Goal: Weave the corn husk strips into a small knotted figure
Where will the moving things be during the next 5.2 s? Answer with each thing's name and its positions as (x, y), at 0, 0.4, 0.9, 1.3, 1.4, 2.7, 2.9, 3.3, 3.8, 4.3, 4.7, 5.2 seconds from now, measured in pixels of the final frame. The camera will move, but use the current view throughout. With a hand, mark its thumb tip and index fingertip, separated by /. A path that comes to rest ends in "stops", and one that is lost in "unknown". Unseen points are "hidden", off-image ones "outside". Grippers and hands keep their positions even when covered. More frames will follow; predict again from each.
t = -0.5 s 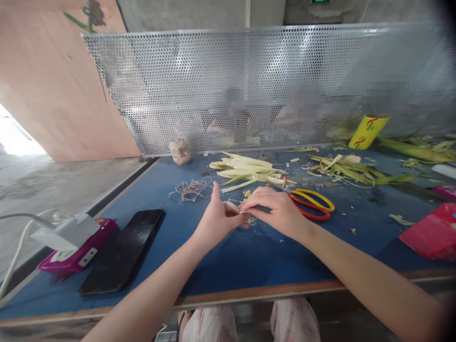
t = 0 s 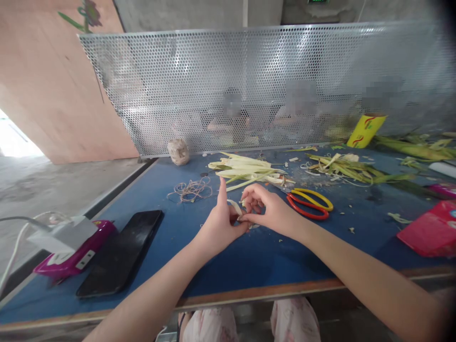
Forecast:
small pale knotted corn husk strip: (239, 213) (240, 215) (242, 208) (241, 217) (242, 218) (247, 213) (248, 214) (247, 212) (244, 209) (243, 202) (240, 197) (237, 196)
left hand: (249, 224)/(220, 180) (251, 224)/(226, 181) (253, 220)/(221, 184) (255, 220)/(229, 185) (256, 221)/(232, 187) (251, 217)/(243, 191) (251, 217)/(245, 190) (253, 213)/(248, 191) (250, 211)/(249, 191) (247, 206)/(244, 189) (237, 198)/(243, 191) (229, 192)/(235, 183)
right hand: (241, 219)/(241, 202) (239, 218)/(240, 213) (246, 210)/(246, 210) (243, 218)/(244, 220) (245, 220)/(249, 223) (261, 221)/(270, 226) (260, 221)/(269, 224) (257, 216)/(266, 223) (251, 217)/(251, 219) (246, 211)/(247, 215) (245, 211)/(250, 210) (246, 215)/(250, 223)

